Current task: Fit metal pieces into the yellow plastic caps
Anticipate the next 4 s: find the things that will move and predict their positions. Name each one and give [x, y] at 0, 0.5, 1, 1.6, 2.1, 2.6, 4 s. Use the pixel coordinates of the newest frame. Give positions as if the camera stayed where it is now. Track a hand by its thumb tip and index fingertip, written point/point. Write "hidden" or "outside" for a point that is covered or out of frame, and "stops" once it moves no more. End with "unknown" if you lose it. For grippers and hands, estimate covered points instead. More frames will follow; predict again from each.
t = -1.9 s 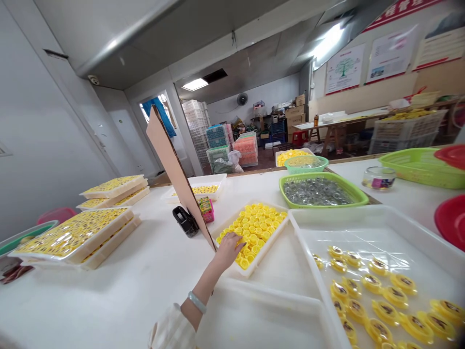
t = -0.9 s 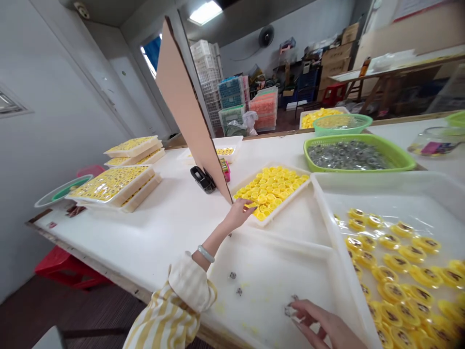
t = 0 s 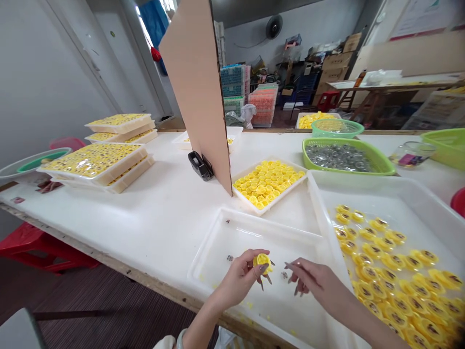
yellow plastic cap: [263, 263] [275, 273] [284, 275] [287, 279] [297, 291] hidden hidden
small shiny metal piece: [288, 267] [278, 274] [285, 274] hidden hidden hidden hidden
left hand: [266, 265]/[269, 255] [270, 261]/[279, 272] [273, 262]/[280, 264] [290, 275]/[297, 280] [297, 287]/[296, 272] [231, 254]/[236, 248] [260, 191]/[258, 184]
right hand: [290, 265]/[291, 280] [284, 270]/[292, 290] [285, 263]/[284, 281] [296, 270]/[295, 284] [301, 284]/[304, 304] [339, 213]/[349, 225] [277, 278]/[290, 275]

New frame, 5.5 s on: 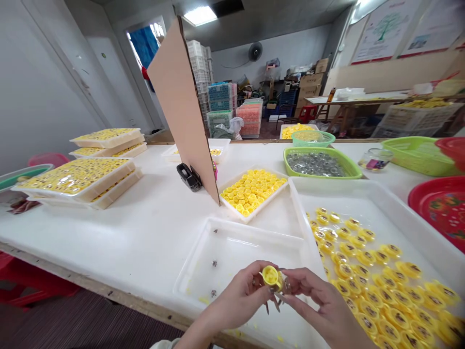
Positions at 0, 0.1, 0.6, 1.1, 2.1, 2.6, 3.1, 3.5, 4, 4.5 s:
yellow plastic cap: [271, 276] [270, 280] [278, 303] [281, 315] [299, 270] hidden hidden hidden hidden hidden
small shiny metal piece: [284, 285] [284, 285] [281, 301] hidden hidden hidden hidden hidden hidden hidden
small shiny metal piece: hidden hidden hidden hidden hidden hidden hidden [250, 254] [286, 267] [303, 268]
left hand: [280, 288]/[280, 273] [276, 293]/[280, 280] [272, 307]/[277, 318] [288, 304]/[292, 318] [280, 282]/[274, 258] [200, 263]/[206, 255] [220, 265]/[221, 257] [257, 264]/[249, 234] [251, 199]/[249, 194] [250, 199]/[248, 194]
right hand: [285, 291]/[279, 277] [287, 295]/[280, 277] [288, 309]/[271, 289] [291, 319]/[272, 293] [305, 259]/[299, 261] unknown

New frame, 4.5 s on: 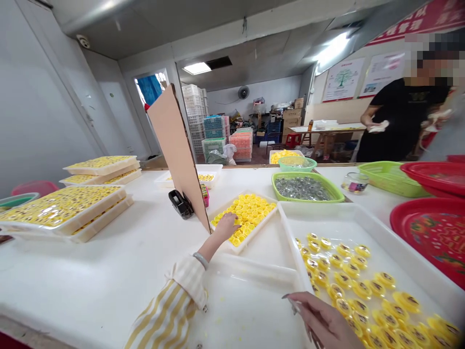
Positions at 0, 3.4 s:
left hand: [241, 226]/[239, 220] [188, 260]/[193, 251]
right hand: [298, 297]/[289, 297] [263, 261]/[269, 259]

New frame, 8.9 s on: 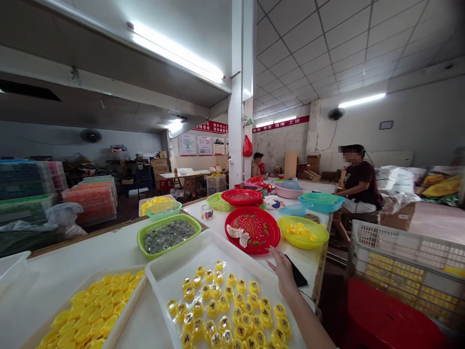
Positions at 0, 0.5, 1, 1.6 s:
right hand: [270, 248]/[269, 248] [267, 254]/[266, 256] [218, 291]/[219, 283] outside

